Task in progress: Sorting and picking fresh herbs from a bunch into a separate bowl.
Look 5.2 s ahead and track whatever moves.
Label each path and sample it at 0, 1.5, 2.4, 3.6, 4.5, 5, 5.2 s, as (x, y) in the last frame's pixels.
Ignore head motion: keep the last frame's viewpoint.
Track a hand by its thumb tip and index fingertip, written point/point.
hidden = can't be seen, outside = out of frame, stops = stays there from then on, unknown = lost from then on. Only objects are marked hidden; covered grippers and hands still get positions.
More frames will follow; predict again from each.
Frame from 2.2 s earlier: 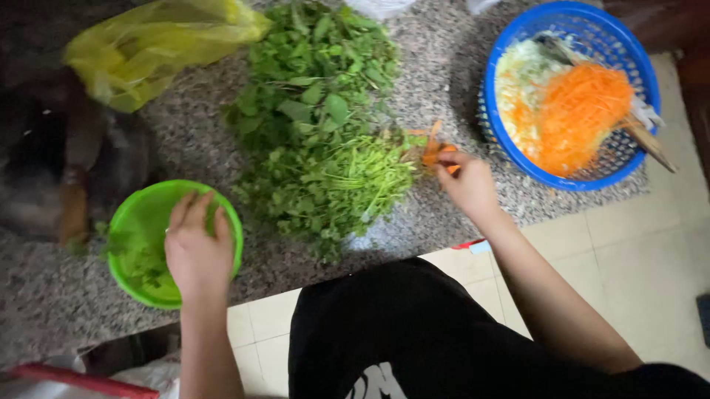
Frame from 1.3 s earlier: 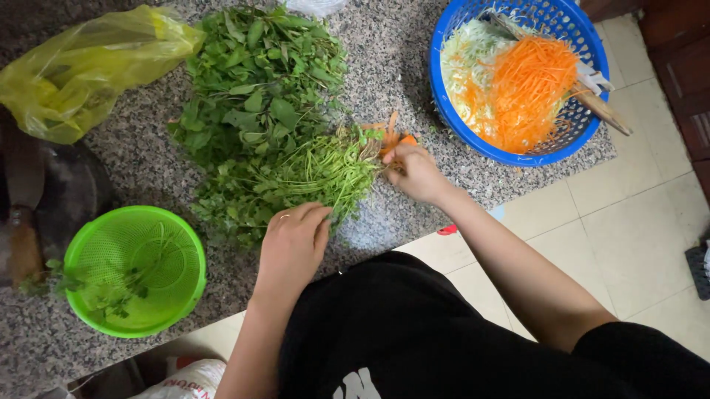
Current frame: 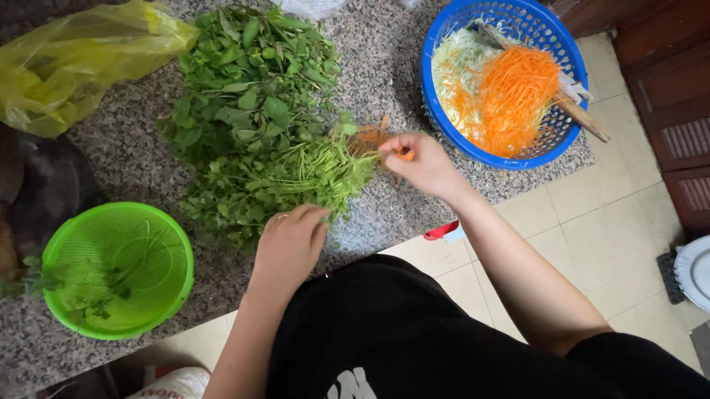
left hand: (326, 227)/(330, 212) (361, 172)/(356, 169) (286, 172)/(299, 174) (356, 196)/(342, 174) (392, 154)/(379, 132) (462, 109)/(505, 47) (409, 105)/(418, 69)
right hand: (385, 166)/(382, 155) (382, 168)/(379, 169) (396, 155)/(392, 156) (371, 176)/(367, 179) (425, 169)/(429, 166) (393, 183)/(391, 181) (366, 177)/(368, 176)

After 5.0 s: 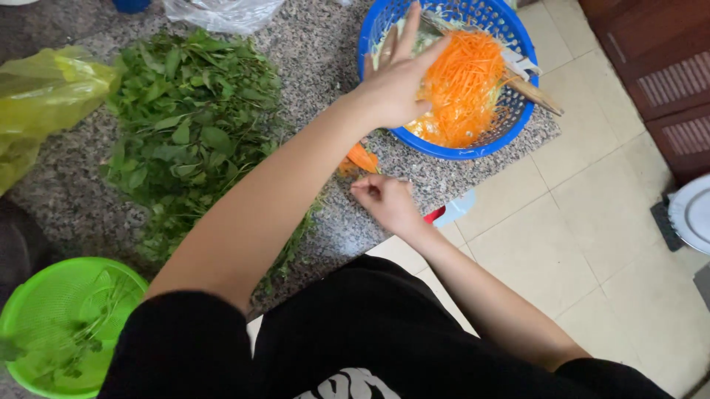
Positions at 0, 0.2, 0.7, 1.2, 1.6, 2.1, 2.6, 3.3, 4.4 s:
cilantro sprig with pale stem: hidden hidden (270, 182) (211, 212) (224, 251) (238, 261) (227, 289) (222, 304) (107, 332)
left hand: (413, 107)/(444, 37) (354, 114)/(357, 75) (214, 162)/(227, 143) (216, 151)/(273, 138) (221, 153)/(286, 157) (263, 164)/(291, 146) (263, 181)/(291, 172) (260, 205)/(276, 237) (157, 297)/(143, 273)
right hand: (357, 193)/(356, 190) (331, 190)/(333, 188) (313, 168)/(318, 167) (290, 112)/(296, 109) (288, 107)/(277, 99) (292, 145)/(288, 146) (288, 172)/(282, 170) (300, 175)/(288, 169) (361, 183)/(364, 171)

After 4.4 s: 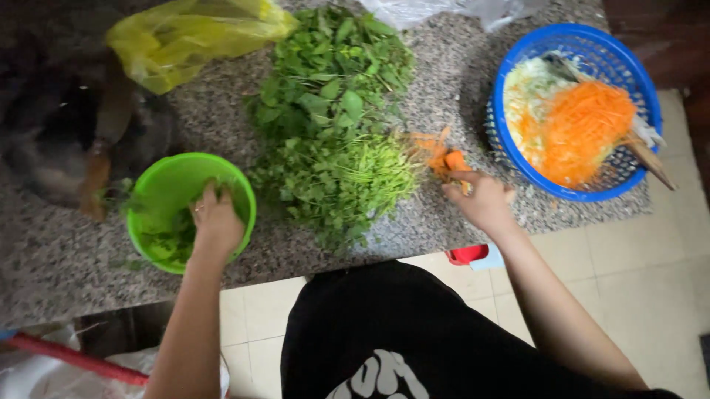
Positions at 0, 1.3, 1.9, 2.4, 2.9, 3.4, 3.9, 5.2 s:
small cilantro sprig: hidden hidden (413, 177) (455, 175) (469, 194) (421, 189) (392, 218) (197, 197)
left hand: (229, 216)/(225, 190) (395, 190)/(401, 185) (377, 203)/(374, 200) (373, 162)/(371, 157) (402, 166)/(411, 149) (413, 182)/(427, 166) (400, 173)/(415, 189) (253, 172)/(257, 172)
right hand: (449, 188)/(452, 180) (414, 191)/(419, 188) (440, 166)/(443, 167) (480, 157)/(478, 158) (514, 144)/(501, 152) (471, 151)/(472, 157) (450, 170)/(452, 172) (485, 166)/(493, 153)

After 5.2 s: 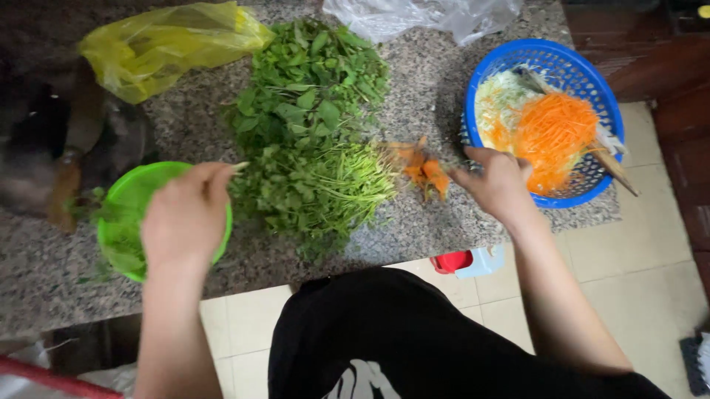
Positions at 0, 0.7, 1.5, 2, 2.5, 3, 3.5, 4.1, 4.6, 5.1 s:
long leafy cilantro sprig: hidden hidden (338, 173) (375, 159) (470, 41) (317, 142) (304, 156) (354, 163) (351, 186) (344, 177)
left hand: (228, 177)/(233, 178) (227, 210)/(213, 189) (331, 218)/(336, 213) (355, 215)/(357, 197) (351, 216)/(353, 194) (381, 190)/(386, 175) (371, 194)/(374, 181) (368, 194)/(372, 184) (416, 207)/(409, 201) (402, 180)/(392, 173)
right hand: (456, 167)/(463, 155) (429, 192)/(430, 185) (395, 190)/(392, 189) (438, 172)/(423, 168) (531, 148)/(513, 148) (402, 196)/(396, 184) (380, 191)/(377, 172) (455, 145)/(447, 150) (419, 170)/(417, 176) (423, 175)/(419, 182)

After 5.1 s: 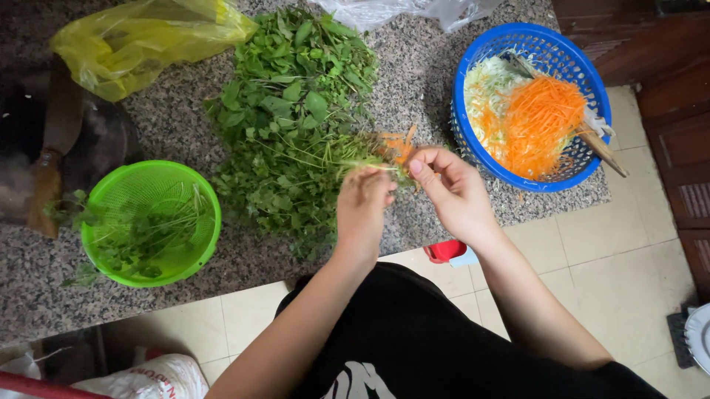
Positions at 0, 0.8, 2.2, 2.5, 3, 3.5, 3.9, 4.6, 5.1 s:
long leafy cilantro sprig: (333, 172) (330, 173) (324, 198) (319, 200) (323, 199) (329, 200) (318, 212) (137, 222) (142, 215)
left hand: (392, 173)/(382, 166) (338, 150)/(350, 151) (359, 186)/(367, 189) (356, 191)/(365, 191) (355, 195)/(357, 197) (368, 191)/(371, 195) (342, 199)/(342, 205) (168, 189)/(166, 200) (241, 152)/(242, 146)
right hand: (414, 168)/(410, 174) (434, 173)/(437, 172) (401, 170)/(392, 153) (387, 187)/(380, 180) (390, 182)/(386, 177) (399, 166)/(394, 166) (404, 169)/(401, 165) (414, 172)/(419, 167) (410, 180)/(412, 174)

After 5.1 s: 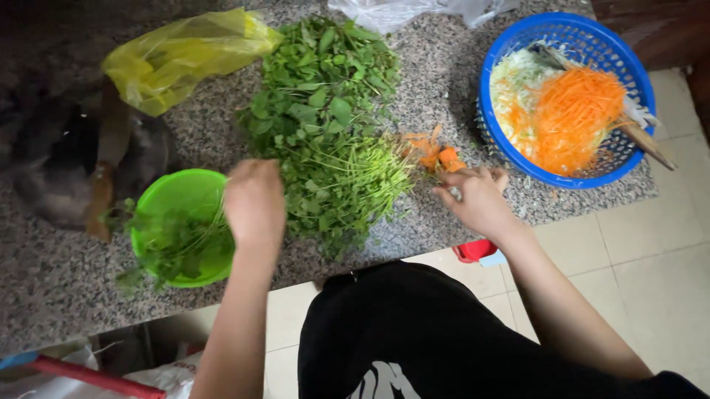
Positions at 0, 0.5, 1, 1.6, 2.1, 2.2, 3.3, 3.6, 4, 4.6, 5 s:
cilantro sprig with thick stalks: hidden hidden hidden (347, 184) (360, 240) (360, 254) (368, 187) (372, 180) (376, 180) (370, 184) (361, 173)
left hand: (272, 171)/(272, 165) (359, 156)/(346, 156) (339, 160)/(334, 159) (333, 150)/(330, 150) (298, 133)/(297, 132) (302, 134)/(299, 132) (364, 184)/(371, 196) (367, 177)/(369, 205) (370, 182)/(371, 208) (366, 186)/(371, 195) (355, 179)/(361, 189)
right hand: (436, 191)/(438, 184) (434, 196)/(433, 187) (393, 170)/(388, 153) (377, 179)/(374, 166) (427, 235)/(418, 237) (440, 227)/(430, 229) (449, 178)/(441, 161) (457, 169)/(445, 156) (451, 172)/(445, 168) (444, 173)/(442, 168) (453, 166)/(462, 153)

